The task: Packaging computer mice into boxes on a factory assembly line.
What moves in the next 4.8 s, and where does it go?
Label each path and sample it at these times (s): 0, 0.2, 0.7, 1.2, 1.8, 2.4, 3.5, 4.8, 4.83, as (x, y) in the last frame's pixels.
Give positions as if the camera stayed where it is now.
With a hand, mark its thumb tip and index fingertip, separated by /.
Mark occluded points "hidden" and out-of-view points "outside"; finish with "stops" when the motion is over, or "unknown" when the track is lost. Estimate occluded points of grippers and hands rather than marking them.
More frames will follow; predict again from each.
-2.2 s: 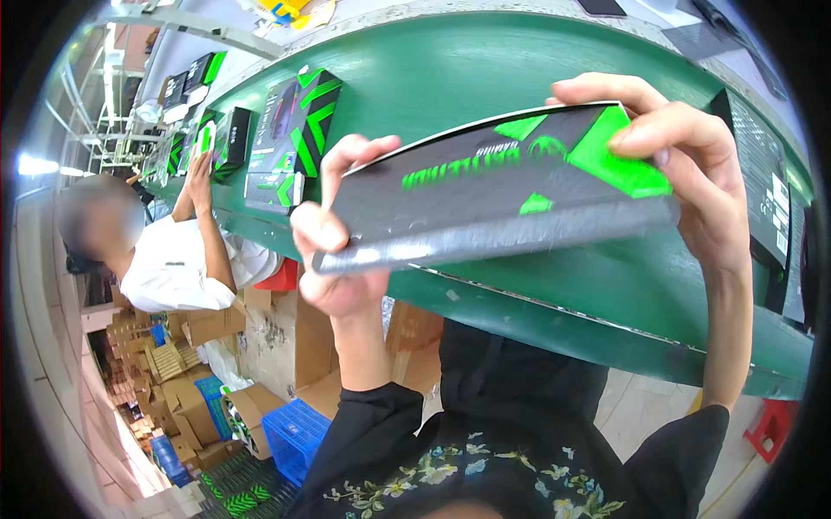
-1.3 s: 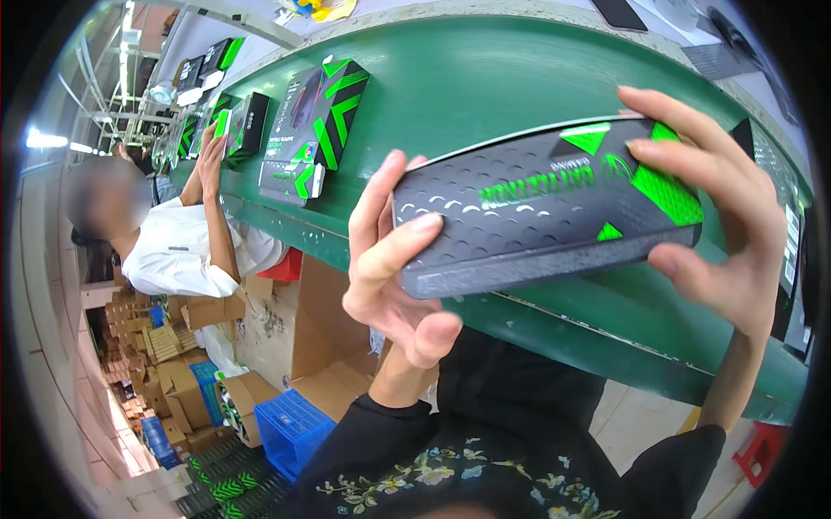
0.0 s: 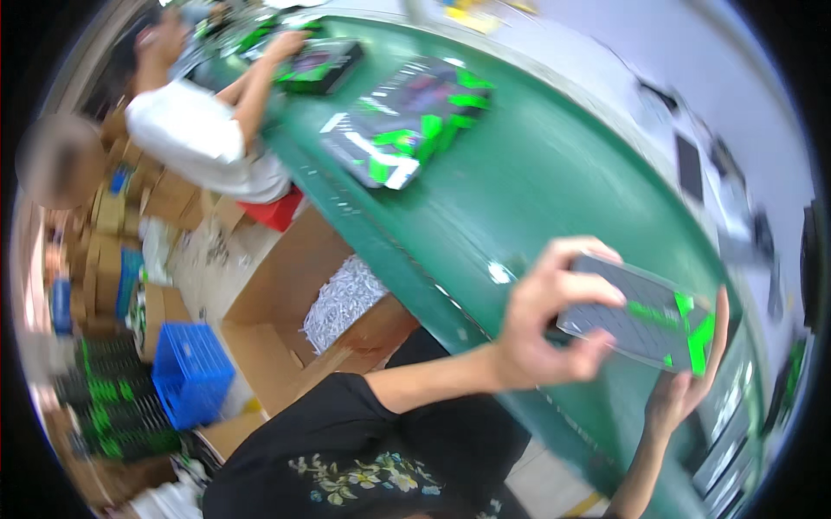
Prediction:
black and green mouse box: (636, 315) (669, 326) (722, 335) stops
black and green mouse box: (409, 119) (409, 119) (422, 118) (420, 115) (423, 117) (448, 150) (512, 229) (535, 247) (535, 247)
white adhesive backing strip: hidden hidden hidden hidden hidden (371, 196) (415, 266) (359, 311) (355, 312)
white adhesive backing strip: hidden (392, 184) (430, 180) (432, 175) (429, 183) (509, 213) (561, 320) hidden hidden
left hand: (602, 343)/(616, 292) (637, 361)/(649, 269) (433, 187)/(408, 133) (430, 174)/(415, 131) (384, 183)/(398, 146) (443, 237)/(469, 217) (424, 248)/(421, 242) (344, 323)/(346, 323) (344, 321)/(345, 321)
right hand: (695, 372)/(718, 293) (738, 346)/(743, 295) (675, 321)/(678, 305) (580, 315)/(574, 287) (552, 330)/(550, 304) (560, 339)/(562, 307) (572, 307)/(576, 303) (396, 374)/(393, 336) (387, 387)/(380, 350)

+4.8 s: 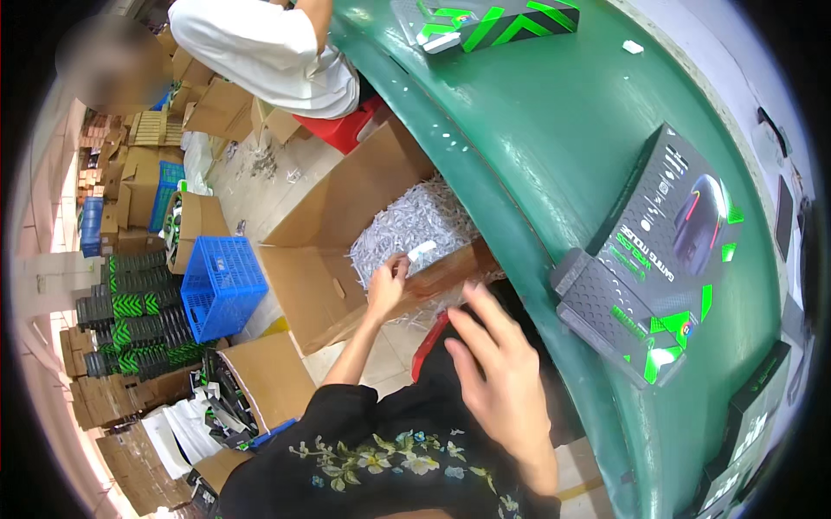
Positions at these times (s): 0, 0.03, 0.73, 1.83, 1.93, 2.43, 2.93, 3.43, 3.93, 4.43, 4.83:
black and green mouse box: (662, 253) (662, 253) (663, 263) (719, 271) (716, 290) (721, 320) (726, 314) (715, 317) (718, 341) (719, 344) (711, 326)
left hand: (403, 261)/(404, 260) (403, 258)/(403, 258) (385, 234)/(389, 234) (675, 182)/(699, 117) (660, 192)/(691, 163) (629, 298)/(675, 271) (671, 293)/(715, 263) (664, 319)/(706, 286) (657, 356)/(707, 299) (673, 334)/(710, 290) (701, 367)/(714, 257)
right hand: (476, 351)/(487, 310) (459, 362)/(465, 321) (668, 377)/(683, 349) (761, 351)/(778, 285) (755, 364)/(778, 294) (725, 419)/(746, 361) (739, 375)/(761, 339) (731, 375)/(752, 347) (737, 420)/(747, 373) (748, 420)/(774, 348) (731, 406)/(782, 333)

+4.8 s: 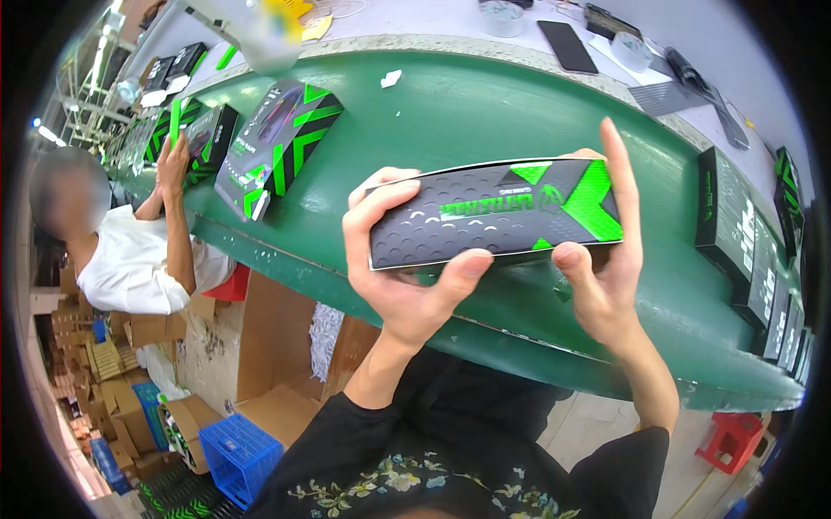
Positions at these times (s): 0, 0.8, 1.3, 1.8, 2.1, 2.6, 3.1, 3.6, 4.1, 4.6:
black and green mouse box: (496, 214) (542, 204) (668, 226) stops
black and green mouse box: (279, 145) (279, 145) (293, 147) (400, 180) (432, 196) (469, 205) (484, 203) (492, 202) (503, 207) (503, 207)
white adhesive backing strip: hidden hidden hidden (331, 233) (356, 247) (387, 252) (388, 262) (399, 265) (327, 304) (280, 340)
white adhesive backing strip: hidden (238, 220) (316, 197) (469, 207) (505, 229) (543, 252) (565, 256) (565, 256) (565, 256) (580, 271)
left hand: (495, 256)/(401, 183) (420, 243)/(349, 166) (307, 218)/(297, 181) (426, 241)/(433, 203) (432, 268)/(454, 230) (486, 313)/(494, 278) (378, 245)/(381, 234) (394, 246)/(388, 242) (319, 283)/(314, 284) (268, 327)/(272, 341)
right hand: (560, 252)/(605, 126) (675, 191)/(623, 112) (691, 236)/(634, 225) (610, 405)/(531, 439) (604, 381)/(535, 403) (597, 365)/(546, 377) (620, 351)/(582, 349) (603, 337)/(575, 326) (577, 338)/(551, 322) (595, 267)/(590, 242)

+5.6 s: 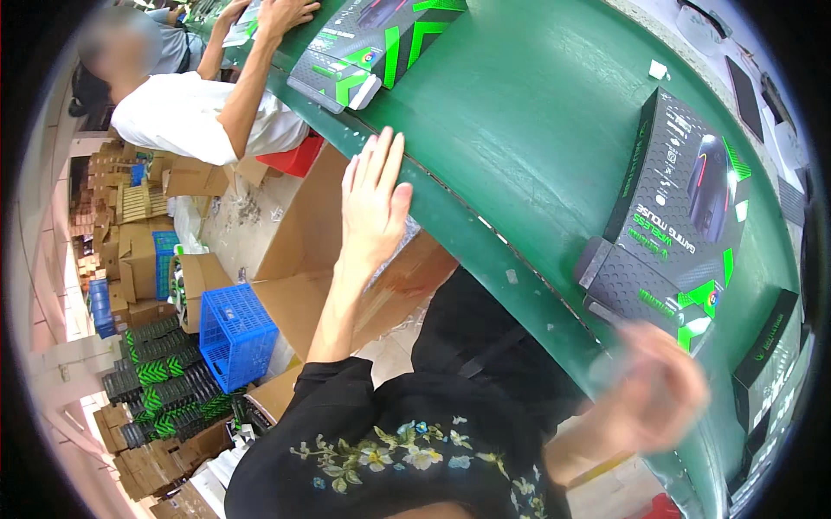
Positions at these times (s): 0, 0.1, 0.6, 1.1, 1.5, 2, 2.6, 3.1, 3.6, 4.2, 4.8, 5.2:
black and green mouse box: (675, 221) (675, 221) (675, 221) (692, 255) (711, 224) (696, 240) (703, 257) (706, 269) (695, 274) (729, 303) (778, 309) (778, 309)
black and green mouse box: (374, 42) (374, 42) (374, 42) (374, 42) (374, 42) (374, 42) (374, 42) (374, 42) (374, 42) (374, 42) (418, 61) (601, 166)
white adhesive backing strip: (605, 370) (409, 266) hidden hidden hidden hidden hidden hidden hidden hidden hidden hidden
white adhesive backing strip: hidden hidden hidden hidden hidden hidden hidden hidden (597, 143) (460, 145) (420, 150) (647, 305)
left hand: (411, 182)/(399, 138) (379, 194)/(368, 153) (348, 204)/(352, 170) (583, 279)/(646, 286) (650, 77)/(642, 6) (619, 156)/(646, 123) (637, 271)/(664, 241) (648, 292)/(717, 208) (627, 277)/(687, 211) (566, 73)/(556, 35) (368, 59)/(343, 58) (531, 182)/(517, 117)
right hand: (644, 354)/(661, 348) (432, 269)/(436, 232) (598, 410)/(612, 393) (704, 375)/(722, 335) (786, 362)/(792, 271) (771, 343)/(802, 271) (744, 356)/(770, 304) (749, 376)/(763, 324) (762, 378)/(788, 275) unknown

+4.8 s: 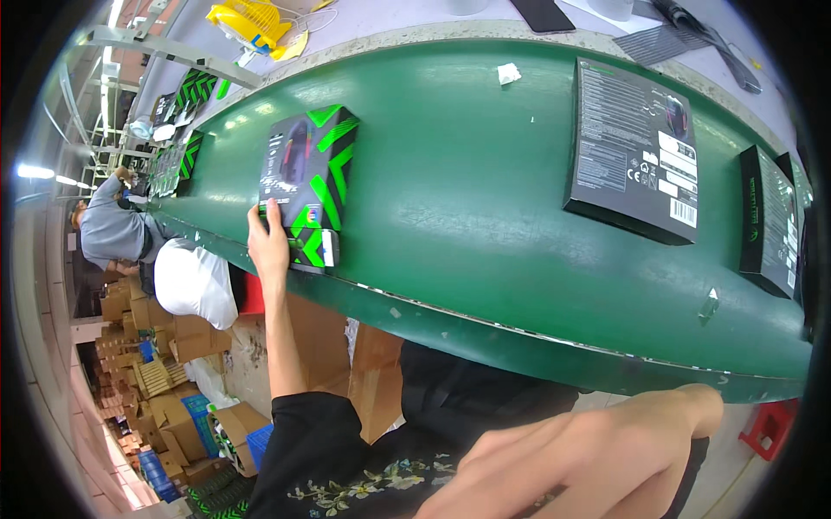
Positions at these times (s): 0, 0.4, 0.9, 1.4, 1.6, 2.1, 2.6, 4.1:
black and green mouse box: (308, 182) (445, 184) (467, 191) (468, 184) (468, 186) (471, 191) (488, 179) (484, 198)
white adhesive backing strip: (328, 248) (496, 266) (533, 261) (553, 256) (552, 258) (554, 254) (626, 212) hidden
left hand: (272, 199)/(261, 202) (396, 231)/(370, 190) (395, 251)/(391, 240) (390, 240)/(386, 237) (386, 245)/(381, 243) (302, 272)/(306, 273) (312, 261)/(312, 271) (315, 194)/(314, 134)
right hand: outside (546, 507)/outside (573, 269)/(541, 250) (568, 238)/(567, 226) (565, 242)/(566, 227) (566, 227)/(571, 220) (624, 176)/(630, 171) (659, 195)/(619, 108)

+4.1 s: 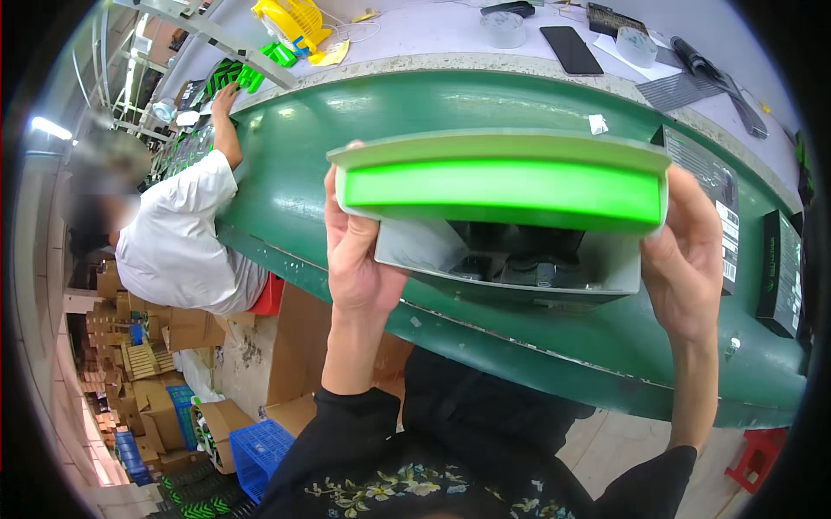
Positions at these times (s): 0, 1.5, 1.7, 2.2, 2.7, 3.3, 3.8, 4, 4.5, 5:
black and green mouse box: (504, 221) (548, 292) (563, 292) (544, 309) (543, 313) (595, 267) (598, 264) (607, 263) (614, 267) (629, 271)
left hand: (345, 205)/(345, 149) (497, 321)/(471, 264) (520, 332)/(499, 251) (480, 306)/(509, 264) (587, 382)/(430, 246) (596, 216)/(573, 100) (606, 238)/(601, 128) (609, 238)/(610, 132) (617, 252)/(615, 144) (624, 253)/(633, 149)
right hand: (653, 221)/(621, 148) (651, 326)/(676, 247) (664, 336)/(686, 275) (632, 459)/(632, 407) (552, 248)/(506, 189) (628, 317)/(605, 260) unknown

